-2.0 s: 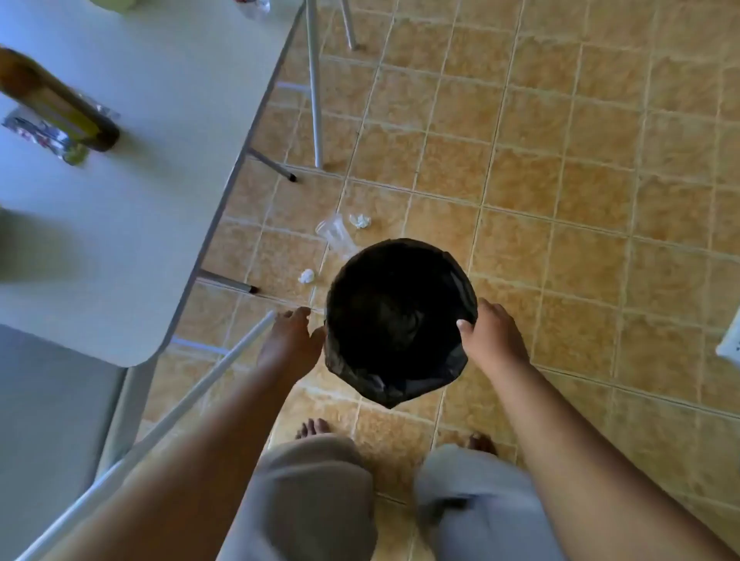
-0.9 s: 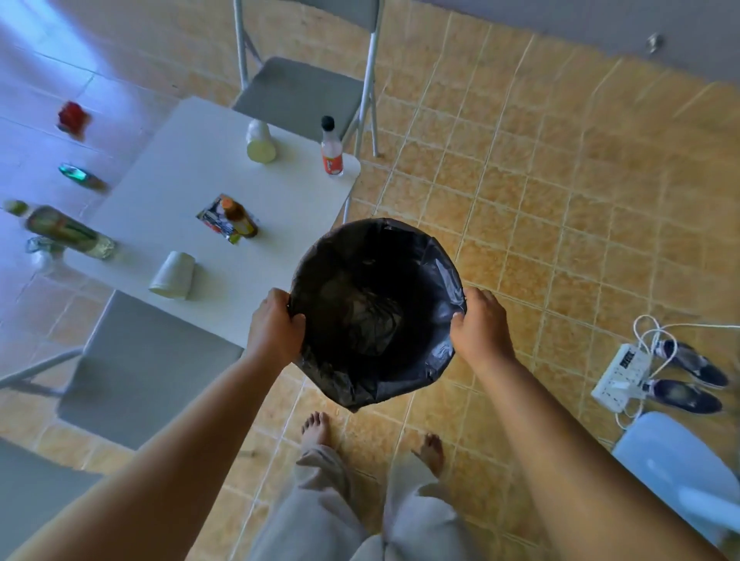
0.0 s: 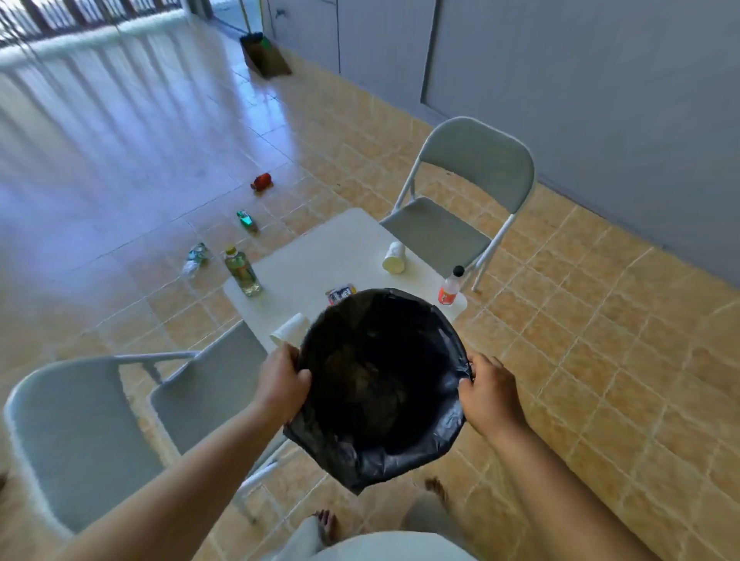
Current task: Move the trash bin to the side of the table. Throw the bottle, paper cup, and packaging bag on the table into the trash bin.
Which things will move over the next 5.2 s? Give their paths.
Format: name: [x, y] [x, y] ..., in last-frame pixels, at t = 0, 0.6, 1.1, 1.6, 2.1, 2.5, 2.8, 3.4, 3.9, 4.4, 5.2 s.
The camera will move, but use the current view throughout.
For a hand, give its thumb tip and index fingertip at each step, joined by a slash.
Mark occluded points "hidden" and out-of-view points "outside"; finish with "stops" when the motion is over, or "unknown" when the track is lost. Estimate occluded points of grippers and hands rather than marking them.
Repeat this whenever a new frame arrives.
trash bin with black liner: [379, 386] [380, 386] [352, 365] [347, 352] [352, 349] [353, 353] [352, 352] [353, 351] [353, 350] [354, 349] [357, 343]
brown bottle with orange cap and yellow label: [358, 305] [358, 305] [358, 305] [358, 305] [358, 305] [355, 302] [353, 300] [348, 294] [350, 326] [352, 355] [344, 353]
left hand: [302, 374]/[301, 365] [307, 402]/[297, 393] [291, 397]/[284, 391] [295, 399]/[288, 389] [315, 393]/[281, 377] [332, 377]/[289, 381] [332, 378]/[289, 380] [332, 380]/[288, 383] [333, 381]/[289, 385] [325, 372]/[285, 373] [325, 370]/[286, 367]
right hand: [473, 380]/[465, 360] [446, 341]/[432, 330] [405, 321]/[388, 304] [389, 301]/[370, 288] [377, 286]/[371, 281] [364, 304]/[351, 297] [364, 307]/[361, 303] [350, 268]/[356, 257] [335, 354]/[338, 357] [319, 328]/[316, 328] [286, 308]/[278, 301]

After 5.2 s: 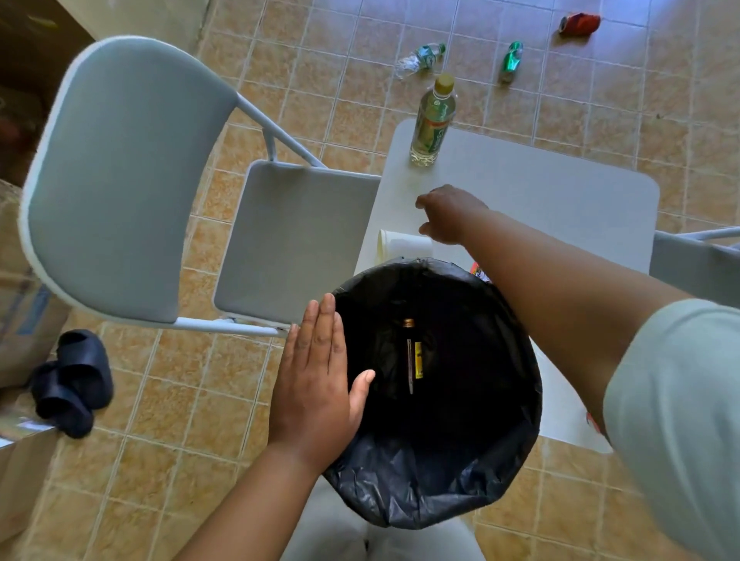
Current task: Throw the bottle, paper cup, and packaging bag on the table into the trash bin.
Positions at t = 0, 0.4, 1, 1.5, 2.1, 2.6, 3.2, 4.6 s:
trash bin with black liner: [430, 391] [431, 384] [426, 390] [424, 393] [420, 372] [418, 279] [427, 271] [426, 274]
brown bottle with orange cap and yellow label: [413, 356] [411, 346] [415, 364] [414, 373] [421, 359] [422, 284] [418, 267] hidden
white paper cup: [405, 246] [401, 248] [454, 222] [380, 379] [391, 375] [392, 295] [391, 277] [385, 286]
green-label tea bottle with yellow cap: [432, 121] [432, 121] [432, 121] [432, 121] [432, 121] [432, 121] [431, 121] [427, 278]
left hand: [364, 369]/[331, 313] [365, 367]/[332, 313] [363, 362]/[333, 310] [363, 365]/[333, 312] [375, 346]/[341, 292] [378, 249]/[345, 200] [377, 238]/[345, 191] [375, 237]/[346, 193]
right hand: [422, 227]/[424, 207] [423, 258]/[423, 238] [456, 283]/[475, 243] [398, 402]/[422, 372] [480, 371]/[516, 328] [481, 277]/[515, 232] [447, 88]/[453, 70] [434, 229]/[445, 225]

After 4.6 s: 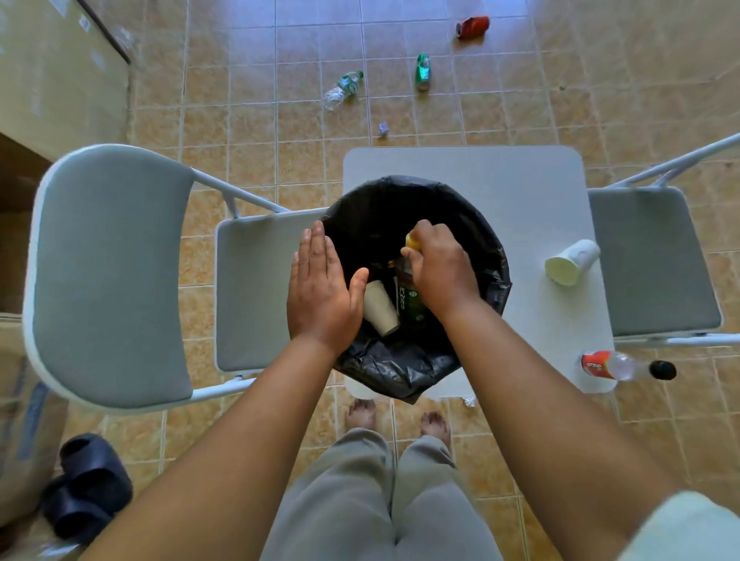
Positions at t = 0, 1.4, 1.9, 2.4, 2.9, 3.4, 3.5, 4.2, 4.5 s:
trash bin with black liner: [412, 287] [407, 286] [410, 285] [412, 281] [412, 286] [415, 284] [415, 284] [460, 299] [519, 313]
white paper cup: [380, 308] [386, 307] [394, 300] [395, 295] [388, 301] hidden hidden hidden hidden
green-label tea bottle with yellow cap: [410, 287] [406, 284] [408, 281] [408, 279] [406, 282] [399, 249] [401, 255] [452, 290] [506, 303]
colorful packaging bag: hidden hidden [486, 261] [487, 267] [511, 214] [381, 285] [377, 277] [424, 307] [475, 316]
left hand: [359, 268]/[322, 236] [360, 269]/[323, 237] [362, 268]/[323, 234] [359, 267]/[323, 233] [360, 268]/[323, 235] [356, 266]/[323, 234] [356, 266]/[323, 234] [420, 274]/[384, 236] [490, 284]/[454, 242]
right hand: [407, 247]/[415, 240] [480, 253]/[502, 221] [482, 287]/[485, 285] [467, 286]/[473, 276] [535, 236]/[535, 220] [404, 313]/[401, 276] [402, 319]/[398, 278] [515, 299]/[548, 261] [574, 322]/[612, 286]

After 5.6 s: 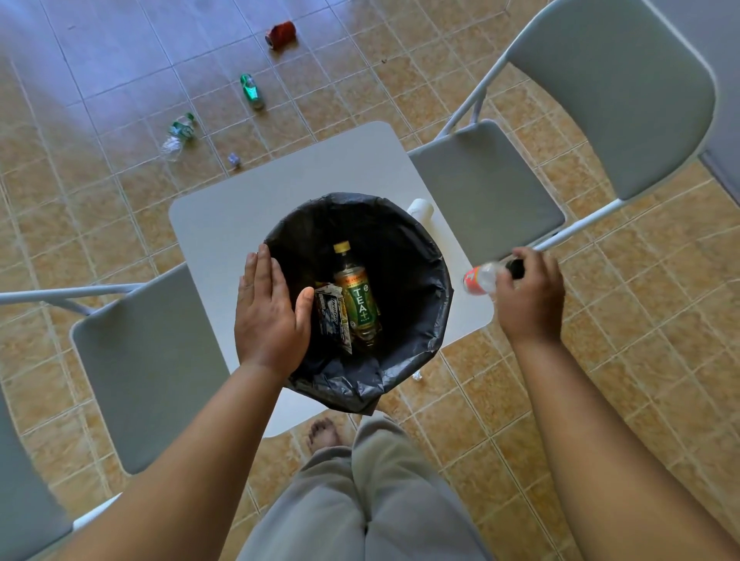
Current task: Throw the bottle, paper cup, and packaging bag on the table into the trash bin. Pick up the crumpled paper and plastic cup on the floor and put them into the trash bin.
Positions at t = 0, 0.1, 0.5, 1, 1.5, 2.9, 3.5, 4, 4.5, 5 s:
trash bin with black liner: [356, 301] [355, 301] [352, 300] [358, 299] [358, 298] [362, 296] [360, 297] [347, 304] [402, 405] outside
green-label tea bottle with yellow cap: [357, 295] [356, 295] [351, 296] [348, 294] [349, 290] [350, 288] [347, 291] [343, 301] [396, 397] [457, 555]
colorful packaging bag: [332, 315] [331, 315] [329, 315] [327, 314] [328, 311] [329, 307] [332, 309] [331, 319] [377, 408] outside
clear bottle with red label and black cap: [490, 276] [510, 243] [382, 266] [377, 308] [379, 296] [379, 296] [375, 296] [377, 302] [424, 400] [472, 560]
white paper cup: [420, 211] [420, 211] [420, 211] [420, 211] hidden [403, 233] [323, 316] [319, 318] [355, 385] [413, 530]
left hand: [306, 287]/[269, 258] [306, 287]/[269, 258] [304, 287]/[269, 259] [303, 286]/[269, 258] [305, 286]/[271, 258] [303, 284]/[269, 258] [303, 286]/[270, 258] [264, 311]/[257, 258] [310, 376]/[327, 318] [391, 528]/[419, 485]
right hand: [508, 271]/[516, 256] [532, 237]/[550, 225] [389, 227]/[416, 217] [362, 267]/[369, 235] [408, 192]/[405, 185] [445, 207]/[431, 181] [378, 271]/[376, 265] [450, 295]/[441, 249] [508, 438]/[520, 389] outside

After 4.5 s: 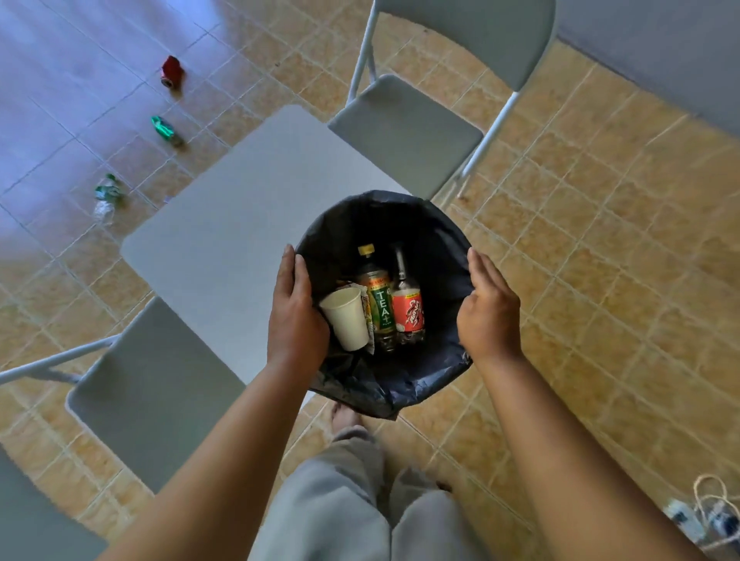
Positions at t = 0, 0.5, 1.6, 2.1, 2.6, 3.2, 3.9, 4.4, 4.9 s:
trash bin with black liner: [386, 303] [499, 444] [477, 355] [472, 351] stops
green-label tea bottle with yellow cap: [378, 298] [491, 429] [470, 356] [466, 354] stops
colorful packaging bag: [367, 315] [479, 443] [462, 359] [458, 356] [457, 352] [456, 350] [456, 350] [457, 351] hidden
clear bottle with red label and black cap: [407, 301] [517, 439] [484, 362] [479, 360] stops
white paper cup: [346, 317] [461, 440] [454, 355] [449, 352] stops
crumpled white paper: hidden hidden hidden hidden hidden [410, 336] [398, 325] [434, 299] [455, 365]
left hand: [298, 311]/[292, 252] [426, 431]/[436, 383] [441, 327]/[452, 307] [444, 326]/[451, 305] [441, 308]/[443, 305] [411, 336]/[411, 323] [398, 328]/[398, 321] [433, 296]/[434, 298] [463, 350]/[466, 339]
right hand: [485, 296]/[478, 251] [580, 456]/[582, 417] [526, 368]/[532, 350] [501, 356]/[524, 343] [502, 356]/[524, 343] [502, 357]/[522, 344] stops

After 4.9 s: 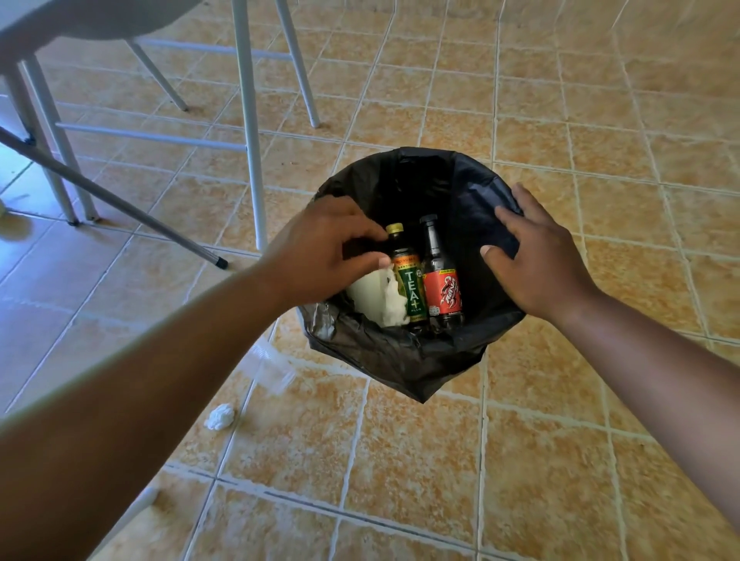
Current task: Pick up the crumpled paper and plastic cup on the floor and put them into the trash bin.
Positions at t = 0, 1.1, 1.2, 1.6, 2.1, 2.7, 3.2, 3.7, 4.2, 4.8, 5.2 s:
trash bin with black liner: [414, 272] [388, 270] [387, 270] [386, 269] [384, 270] [385, 268] [382, 268] [382, 269] [383, 268] stops
green-label tea bottle with yellow cap: [407, 279] [383, 280] [383, 279] [383, 280] [383, 280] [376, 243] [378, 255] stops
clear bottle with red label and black cap: [441, 280] [416, 281] stops
white paper cup: [368, 294] [345, 295] [345, 295] [344, 294] [345, 295] [349, 301] [344, 295] stops
crumpled white paper: [393, 308] [405, 322] stops
clear plastic cup: [268, 365] [268, 365] [268, 365] [242, 357] [241, 172] [376, 295] [381, 295] stops
crumpled white paper: [220, 416] [220, 416] [220, 416] [220, 416] [220, 416] [220, 416] [220, 416] [218, 416] [229, 263] [352, 317] [352, 314]
left hand: [387, 255]/[385, 233] [256, 202]/[267, 197] [238, 240]/[242, 241] [228, 332]/[228, 336] [230, 157]/[231, 147] [361, 255]/[376, 239] [231, 223]/[239, 223] [219, 423]/[214, 400] [227, 264]/[222, 271] [337, 289]/[349, 267] [299, 235]/[292, 203]
right hand: [484, 244]/[500, 201] [454, 244]/[474, 200] [455, 245]/[473, 201] [457, 243]/[474, 201] [451, 245]/[474, 197] [449, 243]/[465, 198] [451, 245]/[467, 200] [452, 245]/[467, 201] [451, 245]/[466, 202] [453, 246]/[469, 200] [469, 237]/[486, 198]

